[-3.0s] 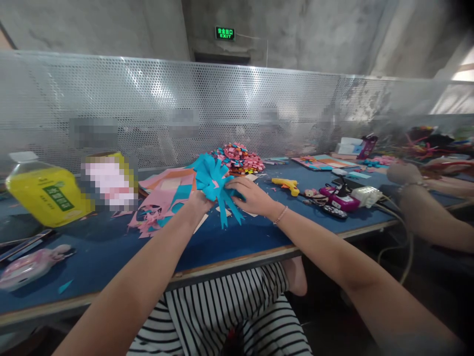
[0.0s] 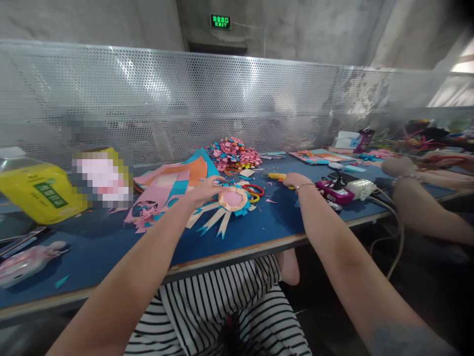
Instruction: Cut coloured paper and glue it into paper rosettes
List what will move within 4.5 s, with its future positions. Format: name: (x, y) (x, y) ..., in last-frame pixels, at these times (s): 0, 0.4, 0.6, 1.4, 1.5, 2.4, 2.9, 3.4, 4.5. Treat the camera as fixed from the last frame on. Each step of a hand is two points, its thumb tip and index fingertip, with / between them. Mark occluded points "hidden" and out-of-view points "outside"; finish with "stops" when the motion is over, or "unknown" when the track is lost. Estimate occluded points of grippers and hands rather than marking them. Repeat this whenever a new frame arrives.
yellow glue gun: (280, 178) (254, 160) (247, 172) (240, 187) (240, 189) (241, 190) (237, 185) (236, 187) (233, 190)
left hand: (228, 191)/(226, 181) (223, 208)/(218, 210) (227, 215)/(222, 215) (226, 216)/(223, 220) (225, 215)/(224, 219) (227, 212)/(225, 217) (217, 212)/(220, 214) (218, 214)/(221, 217) (219, 214)/(220, 218)
right hand: (281, 183)/(283, 182) (259, 170)/(257, 164) (248, 181)/(253, 176) (244, 195)/(247, 185) (244, 196)/(247, 186) (245, 196)/(246, 186) (241, 190)/(243, 178) (241, 192)/(240, 180) (241, 189)/(241, 184)

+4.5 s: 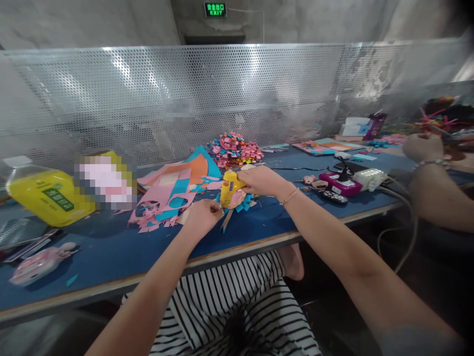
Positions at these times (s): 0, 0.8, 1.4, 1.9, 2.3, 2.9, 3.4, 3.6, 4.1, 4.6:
blue, cream and pink paper rosette: (235, 200) (235, 199) (236, 198) (235, 199) (234, 199) (235, 200) (223, 182) (212, 170) (189, 160) (189, 160)
yellow glue gun: (230, 188) (241, 173) (247, 165) (252, 161) (269, 165) (291, 170) stops
red and yellow scissors: (254, 187) (254, 187) (254, 187) (254, 187) (254, 187) (248, 182) (256, 176) (264, 157) (234, 186) (236, 176)
left hand: (219, 212)/(221, 216) (222, 212)/(224, 216) (225, 211)/(228, 217) (224, 212)/(227, 216) (217, 204)/(220, 205) (234, 202)/(232, 192) (225, 186)/(220, 176) (213, 175)/(205, 167) (197, 165)/(184, 164) (196, 165)/(188, 161)
right hand: (240, 186)/(241, 181) (250, 178)/(251, 169) (255, 172)/(257, 163) (256, 170)/(262, 160) unknown

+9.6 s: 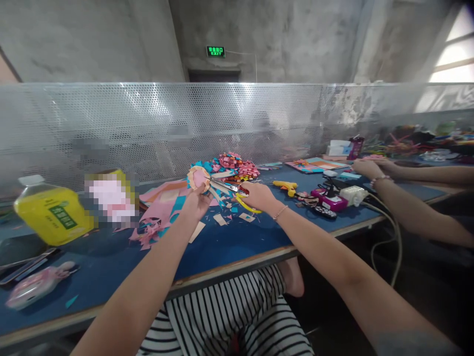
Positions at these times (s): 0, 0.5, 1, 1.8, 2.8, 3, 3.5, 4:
blue, cream and pink paper rosette: (199, 180) (197, 178) (213, 179) (222, 183) (226, 200) (219, 202) stops
red and yellow scissors: (238, 192) (250, 179) (266, 197) stops
left hand: (206, 185)/(203, 179) (204, 184)/(195, 176) (217, 185)/(206, 173) (227, 188)/(217, 180) (222, 194)/(216, 193) (212, 198)/(207, 193) (220, 196)/(219, 193) (233, 202)/(231, 200)
right hand: (233, 198)/(242, 192) (252, 186)/(258, 183) (235, 189)/(239, 195) (229, 196)/(235, 198) (252, 179)/(251, 182) (257, 186)/(255, 178) (241, 203)/(240, 202) (236, 204)/(233, 200)

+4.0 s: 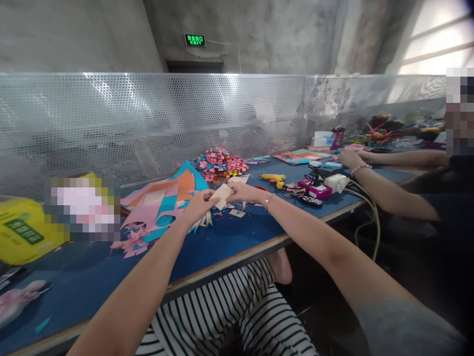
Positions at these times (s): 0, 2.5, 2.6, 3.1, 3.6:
red and yellow scissors: (258, 190) (258, 190) (258, 190) (258, 190) (245, 193)
cream paper piece: (221, 195) (235, 208) stops
left hand: (222, 200)/(220, 198) (210, 190)/(209, 188) (199, 185)/(198, 183) (189, 178)/(187, 174) (174, 208)/(171, 210)
right hand: (226, 202)/(222, 197) (235, 177)/(234, 178) (235, 163)/(229, 161) (246, 178)/(243, 181) (240, 185)/(238, 186)

